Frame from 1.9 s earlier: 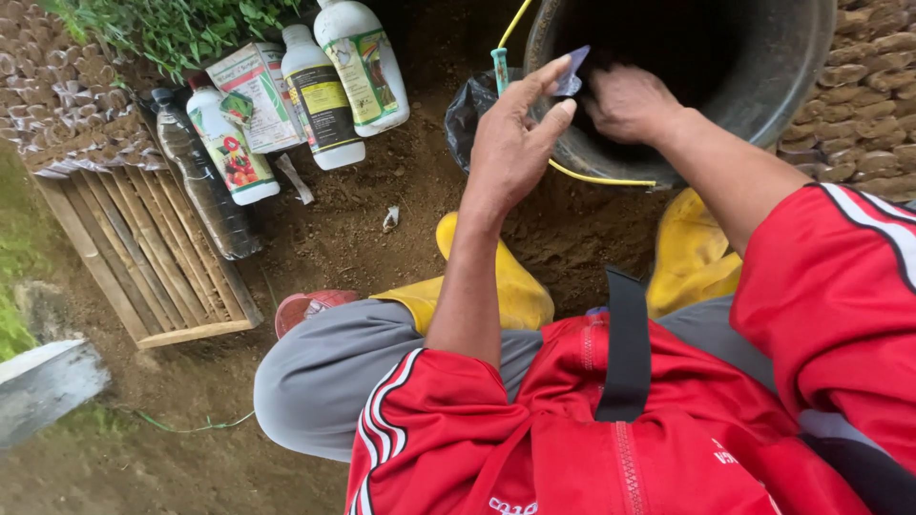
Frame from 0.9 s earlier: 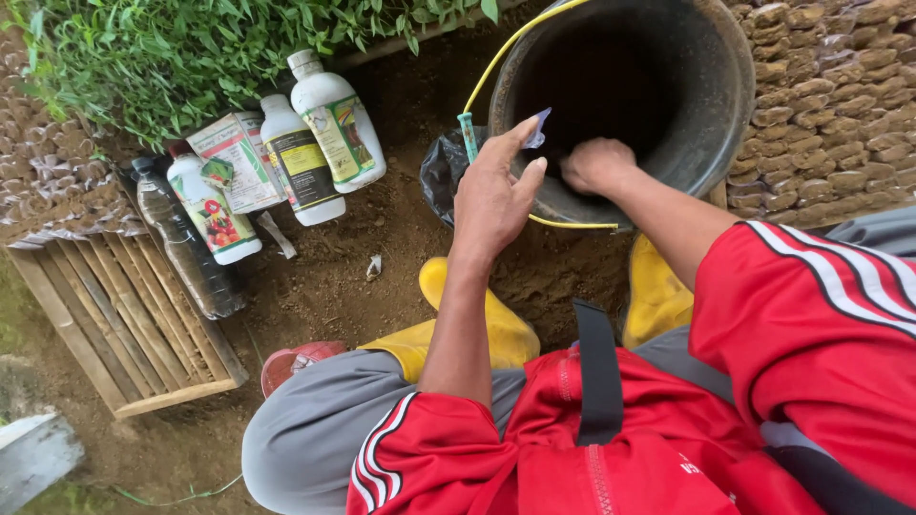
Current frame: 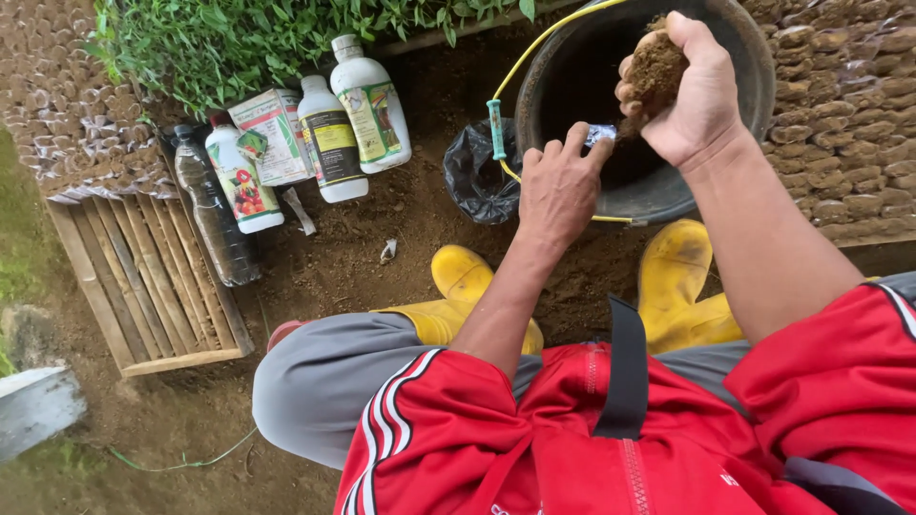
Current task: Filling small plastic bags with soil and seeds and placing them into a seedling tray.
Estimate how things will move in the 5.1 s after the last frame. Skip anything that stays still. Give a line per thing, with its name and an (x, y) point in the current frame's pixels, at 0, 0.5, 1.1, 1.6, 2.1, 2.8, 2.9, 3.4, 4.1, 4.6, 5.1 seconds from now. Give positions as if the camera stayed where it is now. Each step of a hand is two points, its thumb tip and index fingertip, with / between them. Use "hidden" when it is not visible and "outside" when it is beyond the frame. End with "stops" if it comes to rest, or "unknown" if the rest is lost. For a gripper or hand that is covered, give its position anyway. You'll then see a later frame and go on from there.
small clear plastic bag: (600, 134) (602, 131) (601, 131) (607, 116) (591, 129) (560, 139) (559, 142) (557, 148) (587, 149) stops
left hand: (579, 163)/(604, 136) (589, 164)/(608, 135) (587, 157)/(607, 131) (584, 160)/(579, 105) (610, 146)/(603, 102) (575, 159)/(573, 129) (575, 159)/(573, 129) (575, 161)/(569, 126) (606, 167)/(602, 147) (612, 166)/(598, 152) (610, 165)/(601, 127)
right hand: (672, 20)/(650, 51) (642, 44)/(631, 86) (639, 137)/(601, 87) (596, 135)/(591, 116) (652, 132)/(594, 105) (613, 160)/(635, 168) (601, 168)/(618, 178) (574, 137)/(573, 147) (655, 29)/(635, 72) (621, 82)/(593, 122) (624, 128)/(588, 111)

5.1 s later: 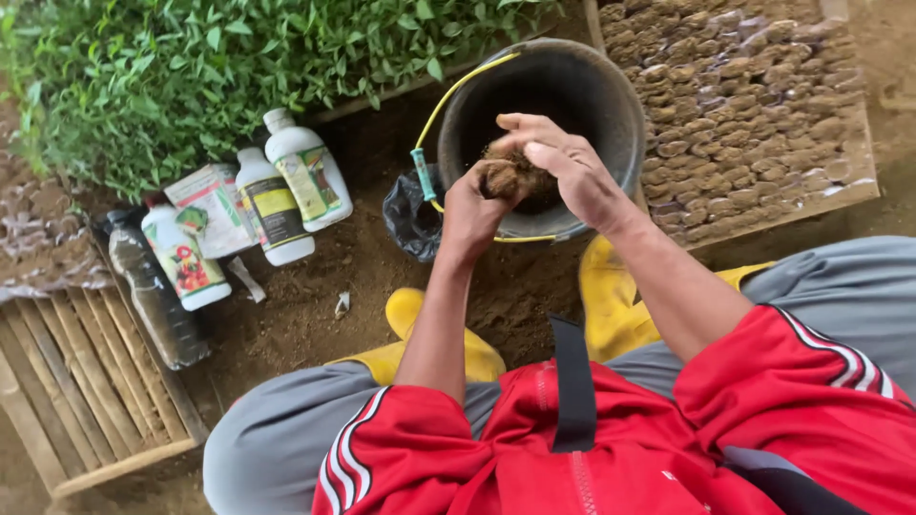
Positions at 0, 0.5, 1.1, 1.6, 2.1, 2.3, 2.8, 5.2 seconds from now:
small clear plastic bag: (501, 179) (509, 181) outside (713, 9) (704, 26) (701, 31) (696, 25) hidden
left hand: (525, 194)/(512, 163) (529, 195)/(511, 138) (549, 202)/(535, 175) (549, 188)/(542, 169) (549, 192)/(539, 171) (549, 193)/(539, 171) (550, 190)/(540, 169) (424, 213)/(426, 212)
right hand: (524, 160)/(492, 150) (530, 200)/(513, 175) outside/(710, 0) unknown

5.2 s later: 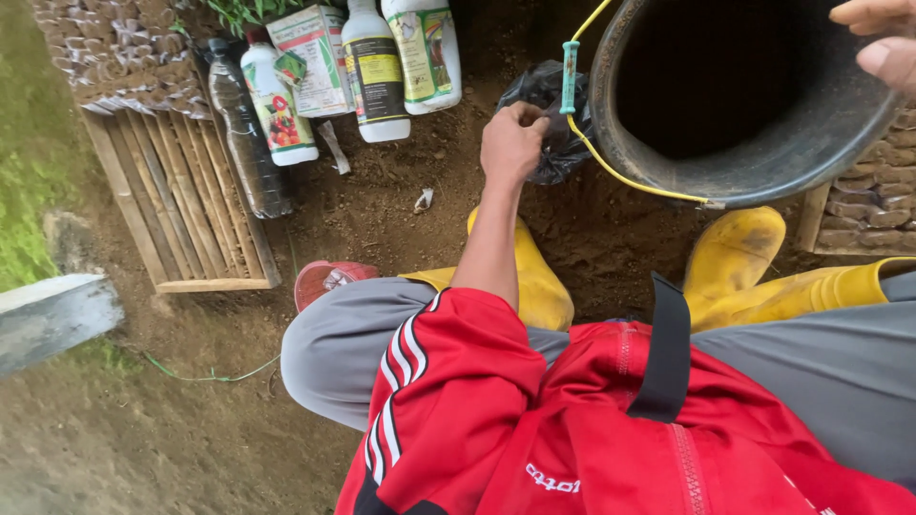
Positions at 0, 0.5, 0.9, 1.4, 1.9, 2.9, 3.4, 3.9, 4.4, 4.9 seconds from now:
small clear plastic bag: hidden (645, 66) (697, 93) (693, 84) (709, 104) (725, 73) (716, 80) (654, 70) stops
left hand: (544, 121)/(545, 120) (617, 87)/(609, 85) (673, 109)/(676, 96) (683, 98)/(660, 48) (688, 110)/(691, 83) (684, 103)/(697, 89) (679, 101)/(708, 74) (642, 98)/(656, 53) (640, 121)/(653, 76) (644, 119)/(652, 69)
right hand: (867, 53)/(844, 20) (769, 81)/(745, 66) (728, 84)/(723, 103) (719, 97)/(714, 104) (725, 94)/(709, 101) (745, 49)/(742, 72) (741, 61)/(730, 74) (757, 58)/(767, 56) (702, 81)/(671, 39) (713, 100)/(718, 102)

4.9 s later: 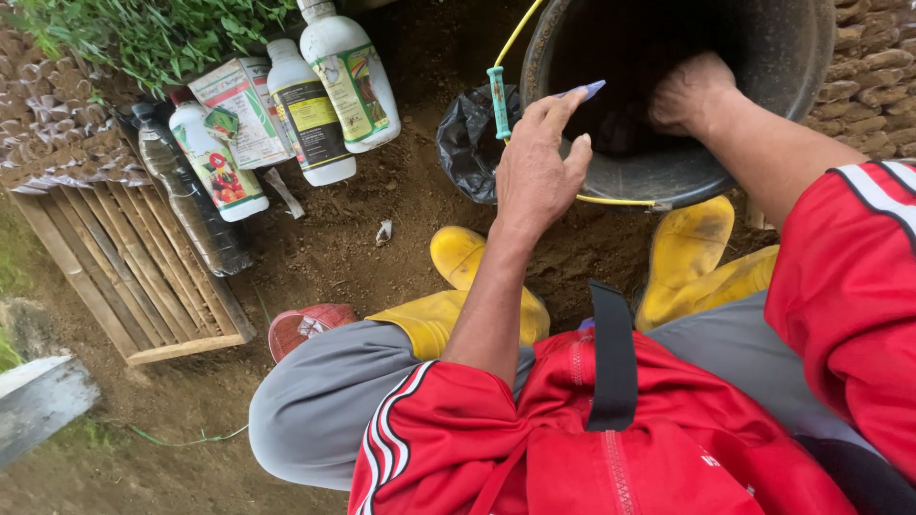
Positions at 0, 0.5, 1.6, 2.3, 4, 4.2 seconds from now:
small clear plastic bag: (587, 92) (598, 106) (607, 114) (612, 96) (598, 108) (586, 105)
left hand: (582, 140)/(582, 91) (582, 147)/(604, 112) (593, 146)/(613, 120) (603, 132)/(627, 94) (632, 125)/(610, 93) (625, 121)/(603, 89)
right hand: (650, 97)/(657, 96) (619, 135)/(611, 135) (636, 41)/(619, 80) (598, 114)/(597, 114) (691, 51)/(646, 53) (695, 65)/(682, 66)

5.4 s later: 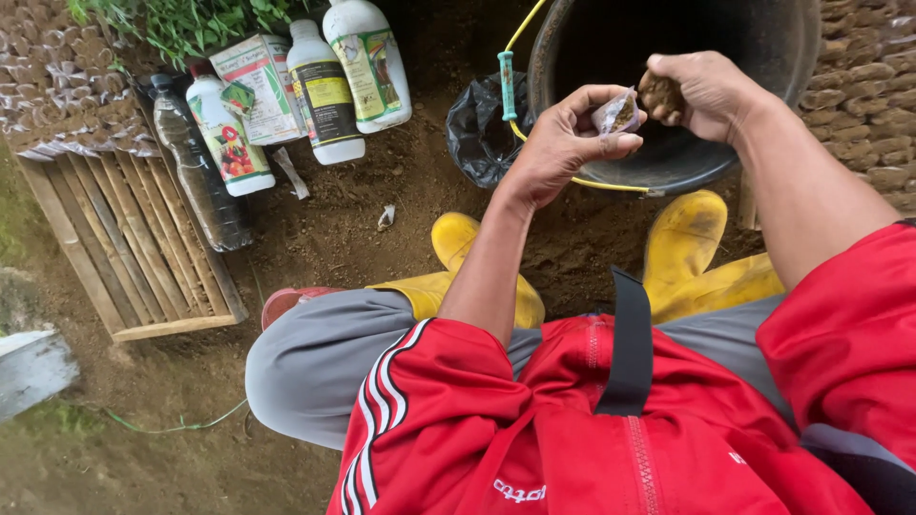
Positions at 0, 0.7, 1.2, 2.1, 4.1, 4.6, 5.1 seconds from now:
small clear plastic bag: (620, 113) (632, 111) (631, 92) (613, 72) hidden hidden hidden
left hand: (635, 149)/(632, 96) (652, 139)/(642, 107) (652, 116)/(645, 77) (642, 97)/(631, 47) (631, 108)/(623, 72) (628, 106)/(625, 74) (556, 64)/(566, 41)
right hand: (646, 61)/(645, 84) outside outside/(671, 26) (655, 46)/(622, 57) unknown

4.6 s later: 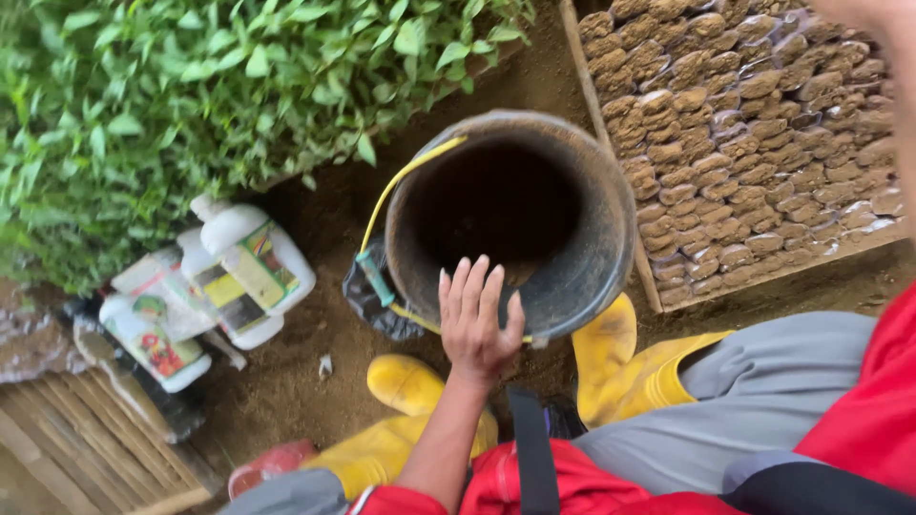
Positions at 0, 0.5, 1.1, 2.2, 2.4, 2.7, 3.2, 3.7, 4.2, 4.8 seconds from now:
small clear plastic bag: hidden hidden hidden (484, 257) (480, 254) (476, 253) (482, 250) (477, 252) (458, 241) (453, 244)
left hand: (513, 294)/(500, 268) (435, 271)/(436, 257) (388, 283)/(376, 267) (481, 268)/(479, 261) (480, 272)/(476, 264) (483, 281)/(472, 263) (483, 286)/(482, 250) (478, 279)/(473, 239) (463, 278)/(458, 237) (450, 282)/(453, 241)

